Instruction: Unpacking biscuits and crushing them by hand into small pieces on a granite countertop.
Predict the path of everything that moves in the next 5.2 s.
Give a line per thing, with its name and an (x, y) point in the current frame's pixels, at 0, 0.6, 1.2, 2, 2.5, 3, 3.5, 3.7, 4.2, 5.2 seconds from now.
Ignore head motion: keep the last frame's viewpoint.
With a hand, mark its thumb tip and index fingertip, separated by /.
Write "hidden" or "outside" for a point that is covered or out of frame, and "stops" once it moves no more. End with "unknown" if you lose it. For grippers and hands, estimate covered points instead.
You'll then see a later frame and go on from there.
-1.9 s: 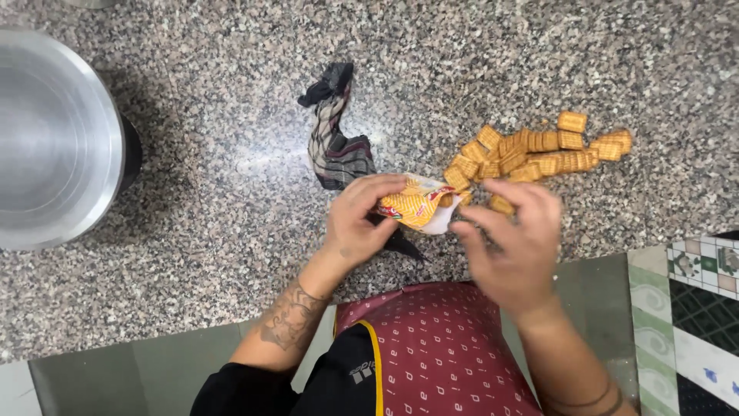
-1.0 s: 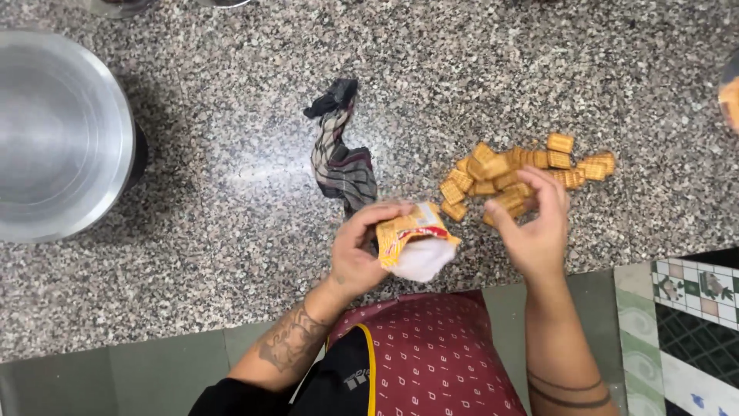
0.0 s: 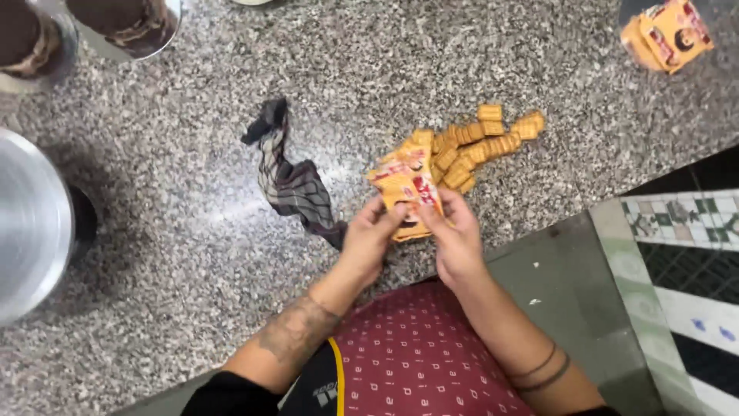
yellow Parle-G biscuit packet: (409, 194) (467, 149) (444, 151) (444, 251) (441, 257) (422, 251) (413, 236) (423, 244) (434, 277) (465, 262)
left hand: (402, 205)/(407, 194) (407, 210)/(414, 204) (474, 240)/(436, 168) (421, 249)/(434, 221) (417, 256)/(420, 246) (445, 244)/(460, 240) (421, 219)/(429, 209) (421, 224)/(412, 211) (436, 243)/(411, 248) (471, 239)/(448, 246)
right hand: (425, 205)/(424, 191) (472, 161)/(483, 118) (448, 159)/(462, 136) (446, 252)/(452, 231) (451, 258)/(453, 242) (437, 249)/(447, 226) (437, 255)/(431, 249) (444, 256)/(436, 258) (463, 261)/(455, 228) (486, 258)/(456, 251)

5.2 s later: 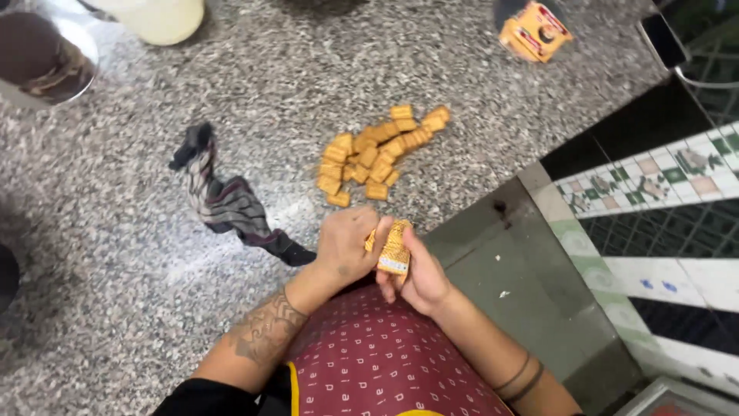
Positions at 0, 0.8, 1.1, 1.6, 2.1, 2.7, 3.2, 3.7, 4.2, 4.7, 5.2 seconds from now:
yellow Parle-G biscuit packet: (393, 246) (495, 271) (579, 289) outside outside outside outside outside outside outside outside
left hand: (387, 220)/(373, 233) (490, 244)/(490, 262) (611, 263)/(578, 266) outside outside outside outside outside outside outside outside
right hand: (411, 239)/(389, 241) (508, 290)/(535, 257) (579, 287)/(541, 288) outside/(721, 383) outside outside outside outside outside outside outside

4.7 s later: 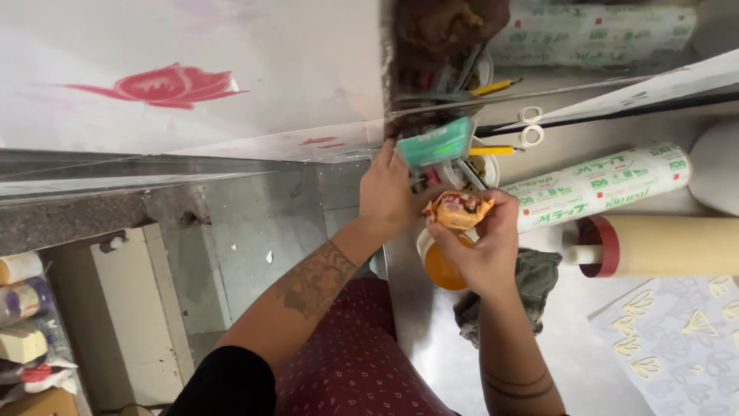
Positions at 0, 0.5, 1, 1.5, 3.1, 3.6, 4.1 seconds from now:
yellow Parle-G biscuit packet: (458, 210) (431, 190) (432, 215) stops
green blister pack of craft knives: (434, 143) (414, 155) (457, 169) (472, 146) hidden (499, 242) (499, 242)
left hand: (449, 191)/(415, 147) (415, 180)/(416, 158) (435, 182)/(435, 163) (443, 175)/(434, 154) (228, 383)/(262, 356) outside outside
right hand: (440, 229)/(481, 197) (414, 210)/(446, 173) (449, 234)/(468, 205) (493, 262)/(516, 239) outside (210, 398)/(197, 369) (287, 319)/(300, 303)

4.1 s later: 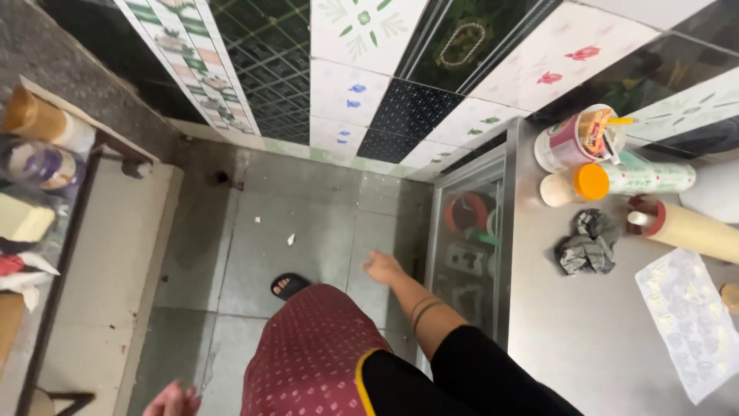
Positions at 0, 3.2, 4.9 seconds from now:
green blister pack of craft knives: (633, 159) (633, 159) (638, 105)
right hand: (364, 263)/(373, 255) (633, 204)/(638, 196) (683, 185)/(685, 182)

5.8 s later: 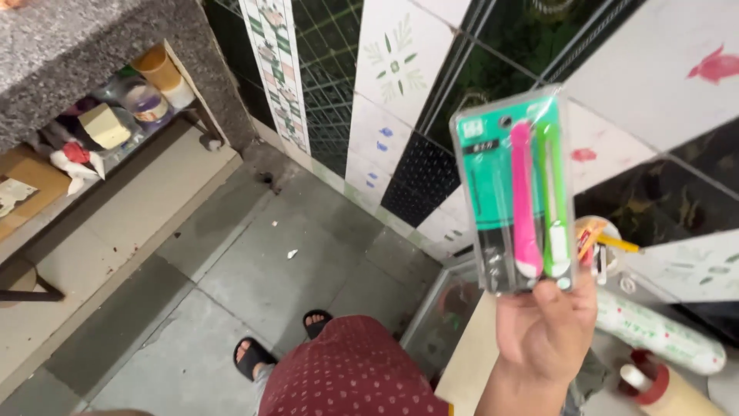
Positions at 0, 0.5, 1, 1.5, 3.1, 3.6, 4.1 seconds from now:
green blister pack of craft knives: (517, 193) (422, 231) (410, 238) (416, 250) (607, 285) hidden hidden
right hand: (547, 282)/(550, 247) (474, 297)/(477, 291) (456, 294)/(451, 276) (451, 293)/(455, 267) (613, 314)/(609, 316) (388, 179)/(380, 174) unknown

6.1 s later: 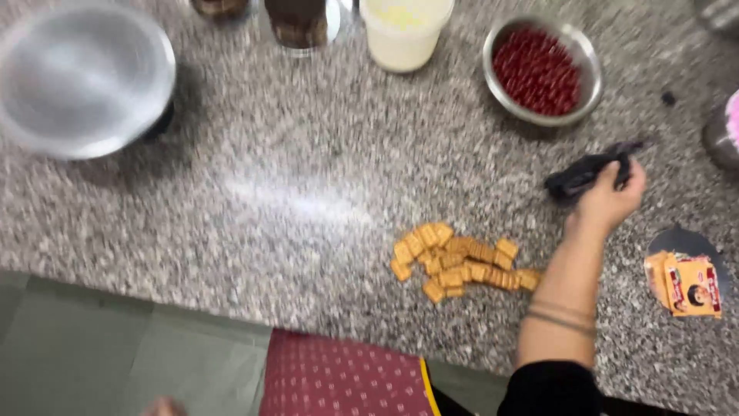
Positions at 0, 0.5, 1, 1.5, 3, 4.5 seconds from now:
pile of small golden biscuits: (458, 262) (461, 263) (401, 254) (350, 247) (358, 256) (358, 256)
left hand: (164, 387)/(155, 388) (417, 277)/(420, 237) (399, 259)/(388, 215) (223, 253)/(194, 238) (213, 257)/(195, 247) (214, 256)/(198, 247)
right hand: (608, 163)/(624, 155) (517, 261)/(526, 238) (406, 243)/(417, 220) (386, 220)/(391, 195) (475, 182)/(464, 205) (383, 229)/(386, 216)

